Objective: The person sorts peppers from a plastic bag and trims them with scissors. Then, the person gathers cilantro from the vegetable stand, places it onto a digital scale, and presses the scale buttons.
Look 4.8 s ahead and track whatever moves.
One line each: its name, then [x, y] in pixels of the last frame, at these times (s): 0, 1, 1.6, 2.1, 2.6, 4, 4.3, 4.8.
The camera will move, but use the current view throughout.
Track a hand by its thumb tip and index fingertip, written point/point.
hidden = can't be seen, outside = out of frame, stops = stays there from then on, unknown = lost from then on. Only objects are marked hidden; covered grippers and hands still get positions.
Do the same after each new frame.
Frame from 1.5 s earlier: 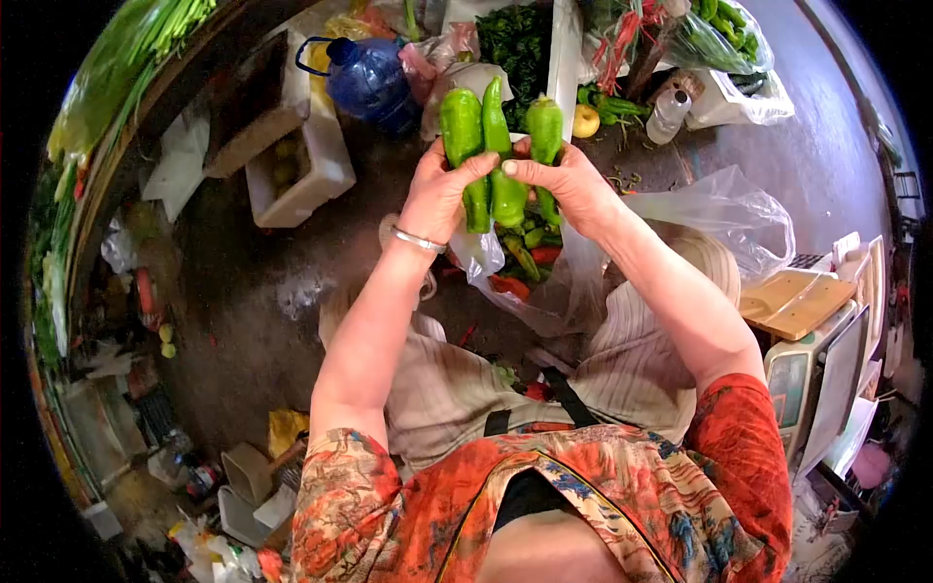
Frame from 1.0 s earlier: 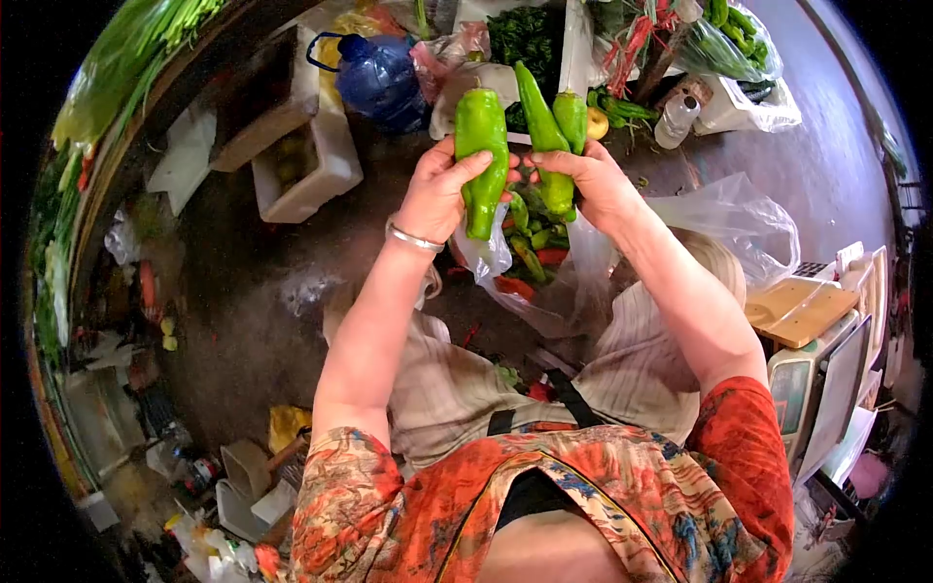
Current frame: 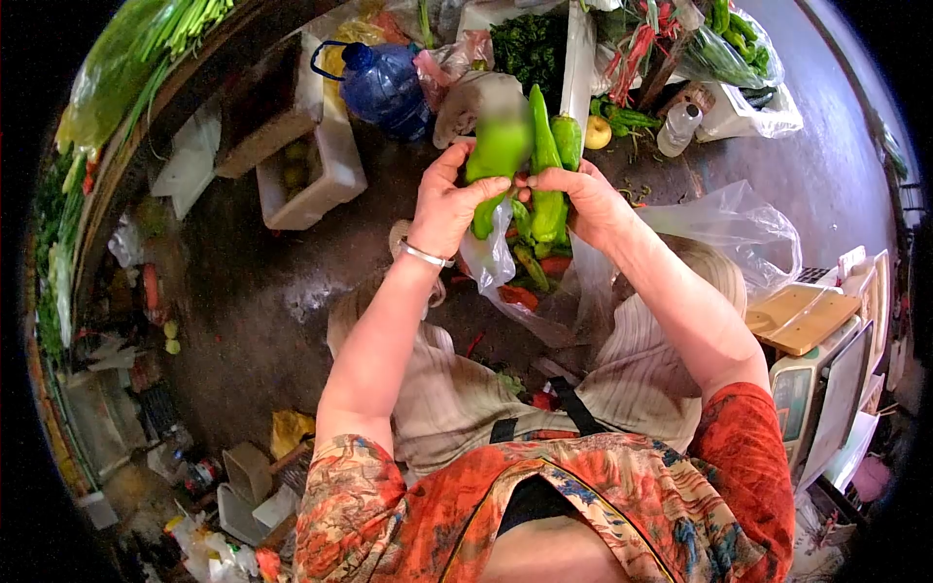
broad green pepper: [494, 160] [485, 174] [511, 182] [465, 168] [470, 157] [496, 141] [496, 114] [492, 127]
slender green pepper: [545, 163] [513, 173] [543, 189] [500, 169] [510, 154] [530, 141] [534, 100] [523, 123]
green pepper: [566, 149] [543, 171] hidden hidden hidden hidden hidden hidden
clear plastic bag of peppers: [539, 280] [539, 280] [539, 280] [539, 280] [539, 280] [539, 280] [509, 235] [517, 242]
left hand: [509, 182]/[497, 145] [514, 183]/[498, 150] [527, 206]/[518, 168] [507, 185]/[485, 153] [480, 156]/[500, 138] [504, 204]/[492, 167] [478, 273]/[490, 248] [478, 299]/[503, 281]
right hand: [536, 178]/[528, 169] [538, 166]/[520, 158] [534, 163]/[520, 168] [501, 189]/[504, 161] [493, 194]/[501, 169] [520, 180]/[522, 173] [522, 117]/[535, 114] [512, 209]/[508, 200]

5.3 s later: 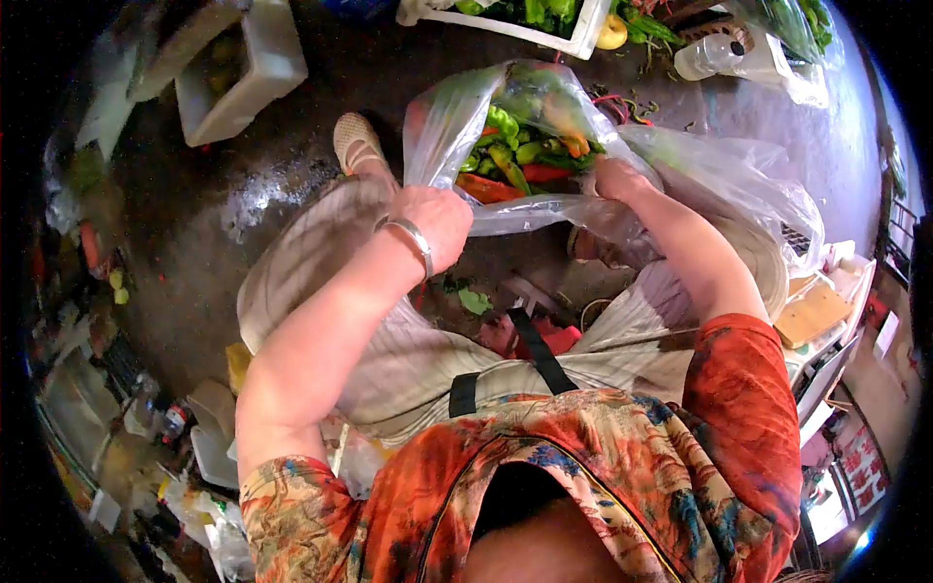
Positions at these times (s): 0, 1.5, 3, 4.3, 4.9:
clear plastic bag of peppers: [519, 152] [511, 209] [511, 209] [515, 161] [509, 118]
twisted red-orange pepper: [490, 189] [537, 163] [483, 68] hidden hidden
left hand: [442, 228]/[444, 231] [478, 184]/[487, 140] [496, 116]/[498, 46] [415, 199]/[412, 192] [349, 135]/[364, 101]
right hand: [605, 189]/[601, 174] [549, 138]/[539, 148] [537, 148]/[517, 137] [516, 201]/[510, 193] [611, 79]/[620, 79]

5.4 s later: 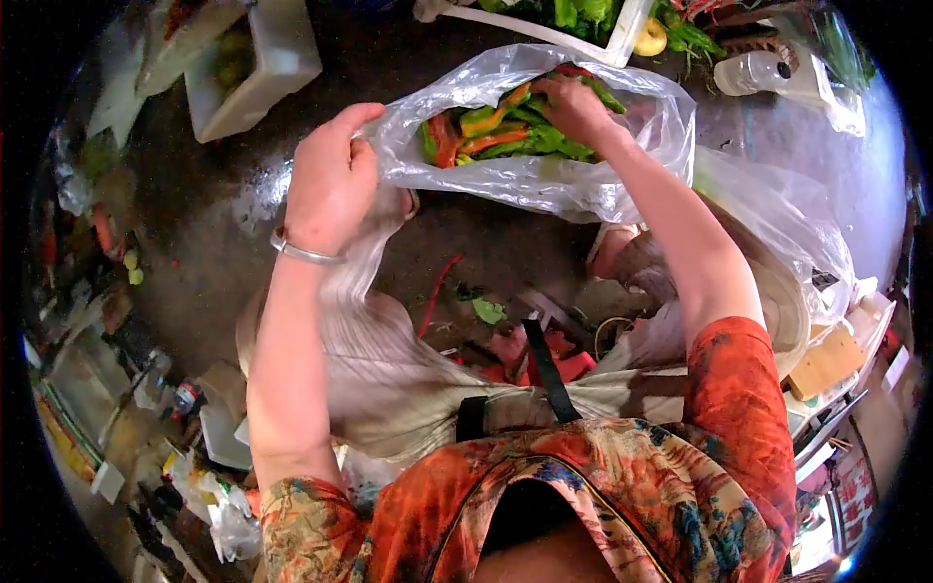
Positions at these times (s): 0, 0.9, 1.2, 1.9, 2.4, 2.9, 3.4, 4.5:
clear plastic bag of peppers: [528, 134] [526, 138] [530, 138] [527, 140] [547, 162] stops
large red pepper: [442, 138] [442, 138] [447, 157] [476, 136] [573, 182] [580, 305] [471, 254] [383, 171]
yellow-green pepper: hidden [483, 118] [500, 114] [546, 106] [585, 102] [671, 135] [603, 116] [530, 145]
left hand: [355, 145]/[378, 113] [357, 144]/[378, 113] [368, 143]/[388, 116] [361, 138]/[378, 109] [361, 107]/[372, 58] [562, 206]/[563, 157] [467, 117]/[501, 82] [441, 154]/[419, 113]
right hand: [547, 106]/[537, 89] [489, 139]/[498, 128] [435, 144]/[473, 122] [497, 130]/[507, 115] [586, 149]/[588, 124] [621, 191]/[617, 138] [581, 181]/[590, 130] [506, 187]/[502, 165]

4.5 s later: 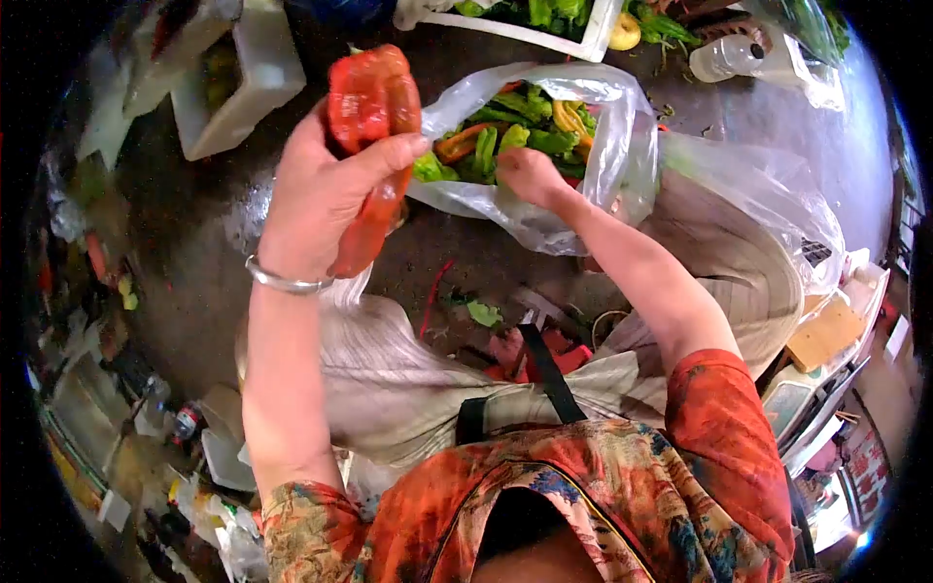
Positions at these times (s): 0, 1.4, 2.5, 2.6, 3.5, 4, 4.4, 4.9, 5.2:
large red pepper: [373, 146] [348, 110] [326, 149] [321, 160] [280, 222] [334, 111] [424, 185] [437, 210] [432, 118]
long orange pepper: [461, 143] hidden [471, 150] [482, 151] [548, 498] [575, 127] [519, 283] [691, 346] [513, 70]
green pepper: hidden hidden [502, 149] [519, 139] [624, 95] [660, 89] [596, 109] [637, 85] [643, 91]
left hand: [426, 142]/[403, 107] [379, 111]/[358, 93] [386, 120]/[364, 92] [385, 119]/[363, 87] [402, 104]/[412, 39] [340, 33]/[380, 4] [504, 104]/[512, 29] [555, 185]/[547, 64] [531, 107]/[513, 29]
right hand: [492, 185]/[486, 164] [483, 184]/[482, 160] [505, 186]/[504, 157] [517, 178]/[515, 145] [644, 119]/[546, 174] [624, 112]/[575, 117] [538, 166]/[517, 119] [588, 123]/[572, 103] [566, 148]/[550, 90]

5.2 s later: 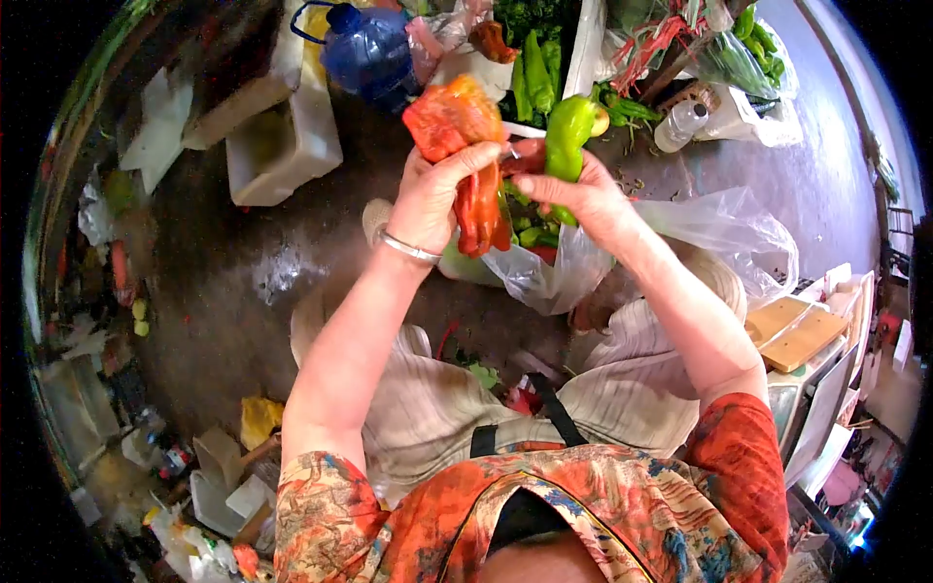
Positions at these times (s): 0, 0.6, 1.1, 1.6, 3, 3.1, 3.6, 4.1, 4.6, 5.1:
clear plastic bag of peppers: [536, 248] [536, 248] [536, 248] [536, 248] [517, 226] [516, 226] [496, 215] [490, 212] stops
large red pepper: [458, 157] [503, 106] [485, 39] stops
long orange pepper: [483, 131] [531, 135] [516, 32] stops
green pepper: [567, 149] [552, 102] [529, 68] [493, 129] [484, 145] hidden hidden hidden hidden hidden
slim red-orange pepper: hidden hidden hidden hidden hidden hidden [508, 173] [508, 172] [509, 169] [498, 206]
left hand: [503, 161]/[495, 122] [466, 126]/[452, 107] [468, 127]/[452, 102] [475, 126]/[466, 101] [428, 175]/[441, 161] [426, 184]/[436, 164] [382, 156]/[396, 140] [395, 152]/[397, 125] [423, 160]/[430, 124] [398, 154]/[402, 125]
right hand: [524, 183]/[518, 158] [518, 114]/[509, 104] [521, 114]/[517, 78] [524, 156]/[517, 136] [556, 138]/[550, 129] [550, 151]/[545, 143] [521, 205]/[515, 191] [535, 182]/[530, 161] [517, 165]/[513, 158] [512, 204]/[504, 191]

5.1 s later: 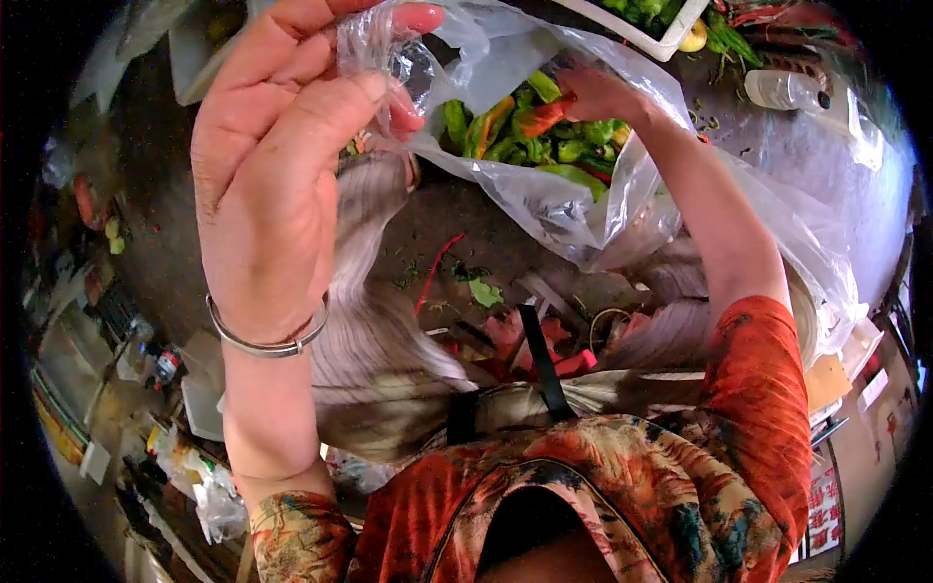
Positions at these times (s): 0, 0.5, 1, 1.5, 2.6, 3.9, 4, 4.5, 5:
clear plastic bag of peppers: [542, 134] [537, 124] [555, 133] [549, 136] [584, 200] stops
slim red-orange pepper: [545, 117] [532, 86] [494, 118] [581, 142] [864, 258] [833, 189] [831, 193] [764, 144] [763, 174]
glossy green pepper: hidden hidden hidden hidden [710, 192] [640, 169] [609, 161] [562, 135] [633, 139]
light green pepper: hidden hidden hidden hidden [756, 224] [763, 154] [762, 154] [692, 128] hidden
left hand: [370, 69]/outside [347, 68]/outside [372, 63]/outside [375, 68]/outside [724, 301]/[701, 155] [723, 221]/[693, 83] [705, 197]/[678, 109] [622, 13]/[644, 51] [635, 22]/[694, 54]
right hand: [566, 117]/[556, 94] [547, 93]/[552, 72] [502, 140]/[507, 111] [605, 154]/[586, 131] [810, 235]/[757, 123] [821, 157]/[770, 103] [819, 157]/[771, 105] [712, 145]/[710, 115] [736, 192]/[706, 141]

